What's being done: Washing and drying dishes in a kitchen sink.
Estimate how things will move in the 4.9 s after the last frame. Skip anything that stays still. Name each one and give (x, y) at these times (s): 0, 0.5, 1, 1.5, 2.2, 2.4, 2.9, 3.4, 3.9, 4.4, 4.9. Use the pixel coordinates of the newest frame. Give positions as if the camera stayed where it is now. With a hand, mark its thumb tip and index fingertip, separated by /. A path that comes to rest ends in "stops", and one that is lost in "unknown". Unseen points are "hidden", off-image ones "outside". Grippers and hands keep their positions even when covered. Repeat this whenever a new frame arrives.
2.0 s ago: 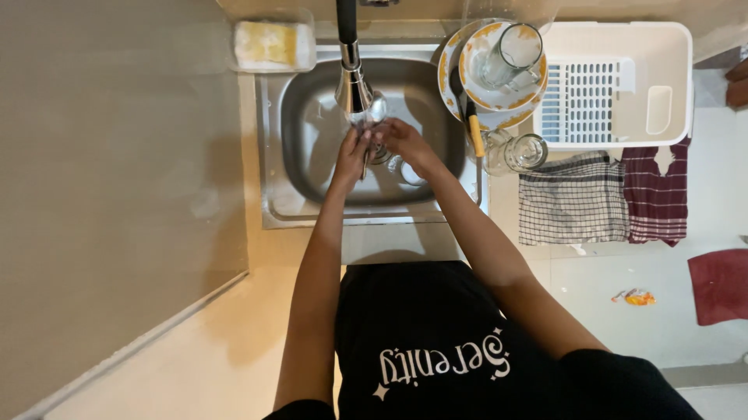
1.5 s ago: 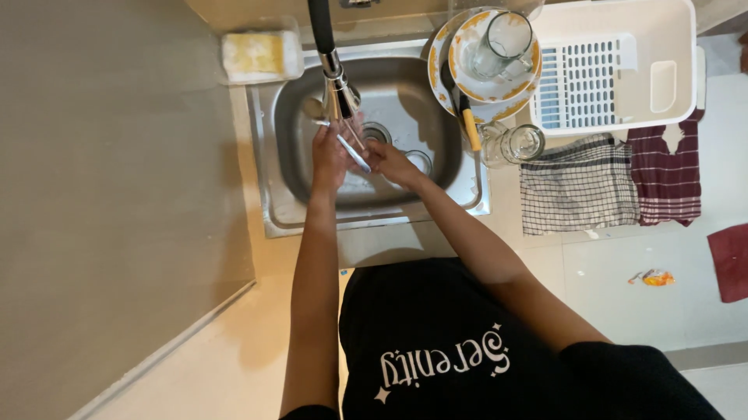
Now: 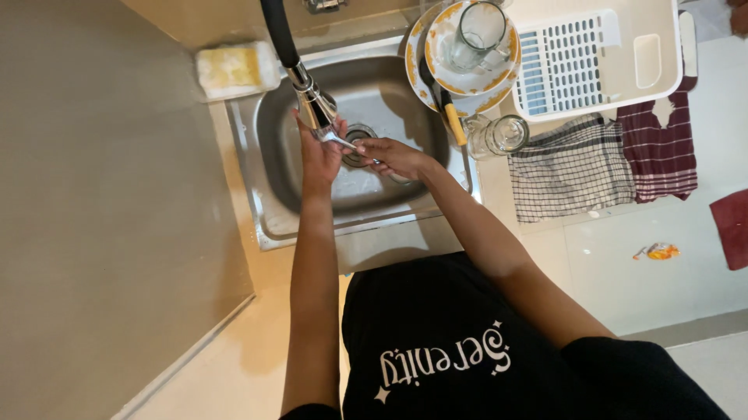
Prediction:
metal spoon and cutlery bunch: (346, 144) hidden hidden hidden (468, 155) stops
clear drinking glass: (402, 173) (403, 164) (378, 166) (338, 134) (324, 132) (317, 129) (339, 141) (326, 129) (334, 131) (338, 113) (334, 122)
left hand: (297, 113)/(325, 112) (402, 180)/(389, 142) (393, 182)/(374, 146) (360, 138)/(324, 115) (298, 125)/(332, 122) (291, 131)/(329, 129) (341, 129)/(322, 118) (354, 143)/(292, 104) (314, 143)/(321, 130) (326, 120)/(343, 122) (314, 127)/(334, 127)
right hand: (358, 149)/(348, 153) (431, 114)/(430, 104) (447, 110)/(448, 99) (445, 111)/(448, 104) (333, 145)/(343, 101) (328, 140)/(337, 110) (356, 141)/(366, 127) (334, 145)/(340, 100) (337, 129)/(348, 98) (361, 98)/(340, 122) (335, 133)/(347, 95)

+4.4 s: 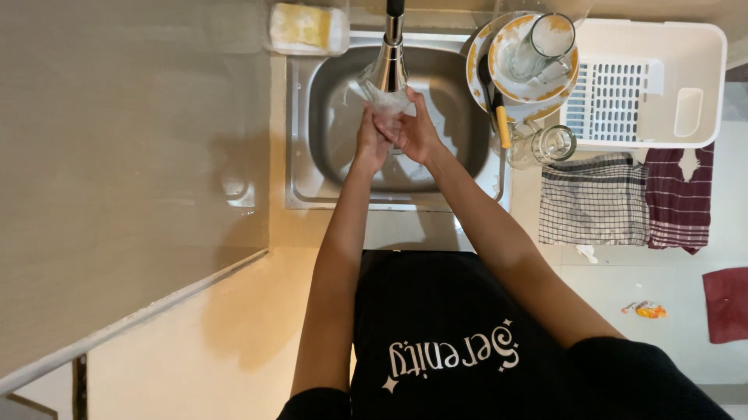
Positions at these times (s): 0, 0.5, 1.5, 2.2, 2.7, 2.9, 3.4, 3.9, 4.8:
clear drinking glass: (385, 99) (385, 105) (382, 105) (385, 115) (393, 115) (400, 109) (482, 129) (577, 168) (610, 186)
left hand: (367, 105)/(382, 111) (352, 111)/(369, 115) (360, 99)/(366, 101) (352, 113)/(382, 119) (390, 122)/(359, 104) (403, 128)/(354, 93) (421, 132)/(409, 127) (500, 194)/(491, 157) (447, 211)/(445, 194)
right hand: (411, 89)/(381, 110) (378, 119)/(398, 84) (414, 73)/(426, 60) unknown

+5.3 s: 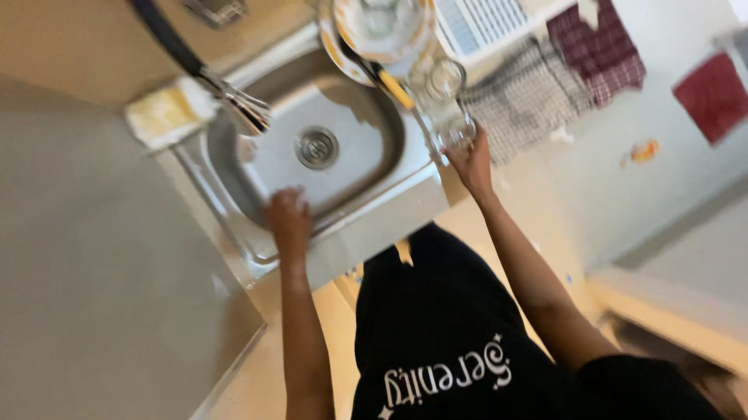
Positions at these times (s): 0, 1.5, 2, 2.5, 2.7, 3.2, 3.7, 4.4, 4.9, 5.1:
clear drinking glass: (455, 129) (536, 197) (536, 197) (536, 197) (536, 197) (536, 197) (536, 197) (562, 128) (368, 187) (327, 214)
maroon striped dish cloth: hidden hidden (383, 131) (392, 155) (389, 157) (423, 160) (481, 135) (492, 121) (417, 134) (386, 181)
left hand: (306, 201)/(302, 189) outside (372, 157)/(361, 147) (332, 164)/(337, 151) (324, 165)/(331, 151) (449, 192)/(421, 155) (416, 140)/(402, 117) (400, 144)/(367, 117) (302, 158)/(300, 141) (277, 167)/(288, 145)
right hand: (441, 150)/(469, 118) (422, 243)/(414, 226) (416, 147)/(388, 139) (441, 136)/(437, 154) (434, 133)/(428, 145) (450, 140)/(416, 142) (493, 128)/(480, 127) (498, 122)/(490, 119) (442, 111)/(404, 127) (401, 139)/(382, 144)

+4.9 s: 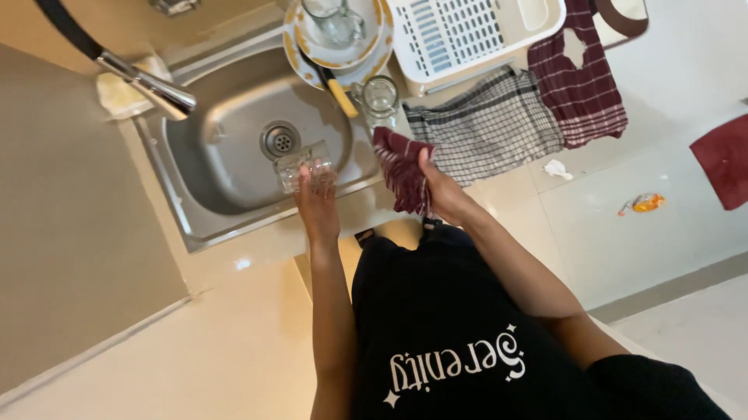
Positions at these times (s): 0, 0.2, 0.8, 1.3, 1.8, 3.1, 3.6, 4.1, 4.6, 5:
clear drinking glass: (304, 168) (264, 179) (77, 286) (128, 245) outside (0, 320) (71, 303) (116, 254) (181, 239) (85, 263)
maroon striped dish cloth: (403, 169) (364, 201) (305, 186) (335, 185) (341, 175) (369, 192) (329, 192) (353, 178) (359, 190) (359, 172)
left hand: (303, 173)/(307, 161) (279, 176)/(296, 162) (268, 176)/(313, 151) (329, 183)/(313, 157) (338, 206)/(304, 169) (297, 192)/(299, 170) (305, 158)/(338, 175) (284, 144)/(304, 149) (309, 153)/(327, 189) (316, 184)/(301, 156)
right hand: (426, 152)/(395, 163) (380, 166)/(368, 170) (271, 134)/(281, 84) (329, 185)/(306, 167) (336, 177)/(321, 161) (348, 181)/(334, 167) (325, 179)/(299, 171) (344, 143)/(328, 143) (356, 172)/(345, 153) (349, 164)/(345, 152)

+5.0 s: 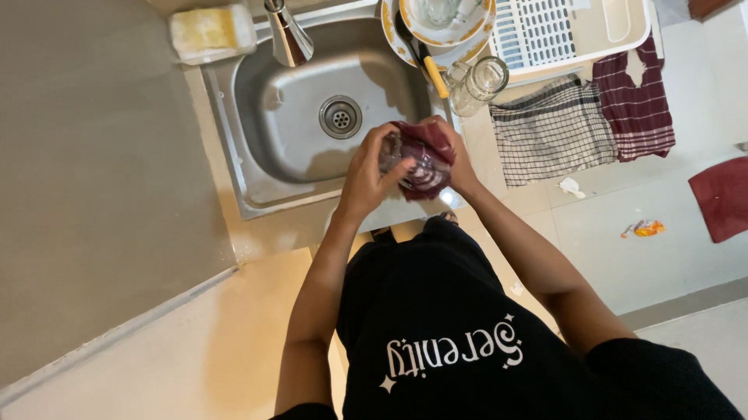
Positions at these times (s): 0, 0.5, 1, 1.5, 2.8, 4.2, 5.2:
clear drinking glass: (409, 162) (398, 157) (395, 185) (405, 153) (415, 150) (411, 136) (418, 134)
maroon striped dish cloth: (427, 155) (427, 168) (408, 181) (427, 166) (440, 146) (446, 150) (447, 135)
left hand: (409, 157)/(391, 128) (383, 148)/(375, 120) (376, 150)/(392, 164) (391, 154)/(380, 116) (412, 127)/(401, 114) (405, 134)/(396, 119) (411, 139)/(388, 108)
right hand: (418, 146)/(415, 134) (414, 141)/(400, 131) (404, 164)/(390, 159) (402, 154)/(394, 132) (433, 132)/(439, 118) (433, 126)/(421, 110) (447, 127)/(446, 118)

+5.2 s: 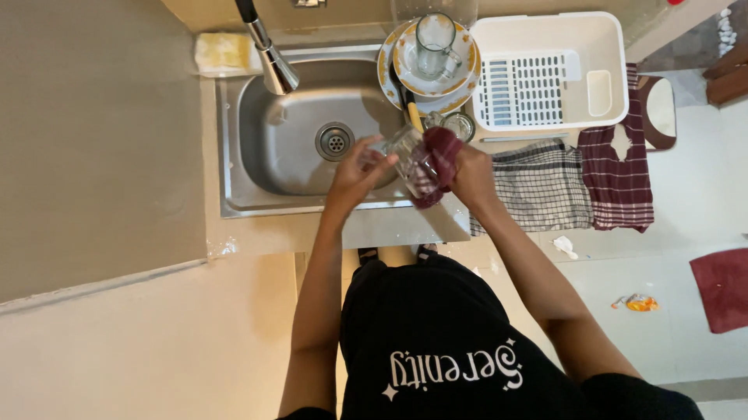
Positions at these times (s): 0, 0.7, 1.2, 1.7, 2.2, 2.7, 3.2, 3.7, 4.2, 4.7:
clear drinking glass: (408, 160) (415, 170) (409, 150) (405, 155) (398, 153) (416, 134) (396, 153) (396, 158) (417, 160) (402, 174)
maroon striped dish cloth: (436, 165) (437, 171) (438, 150) (432, 161) (427, 152) (428, 170) (425, 157) (462, 141) (431, 125) (405, 154)
left hand: (398, 162)/(382, 134) (410, 163)/(404, 139) (414, 142)/(403, 134) (404, 160)/(387, 126) (396, 147)/(391, 134) (390, 145)/(400, 132) (408, 153)/(408, 137) (419, 177)/(383, 128) (429, 189)/(403, 143) (419, 170)/(401, 144)
right hand: (436, 157)/(436, 149) (430, 164)/(429, 151) (429, 147)/(434, 126) (426, 158)/(425, 149) (416, 150)/(416, 129) (416, 153)/(408, 144) (413, 157)/(422, 130) (458, 158)/(451, 119) (410, 184)/(436, 103) (397, 167)/(404, 133)

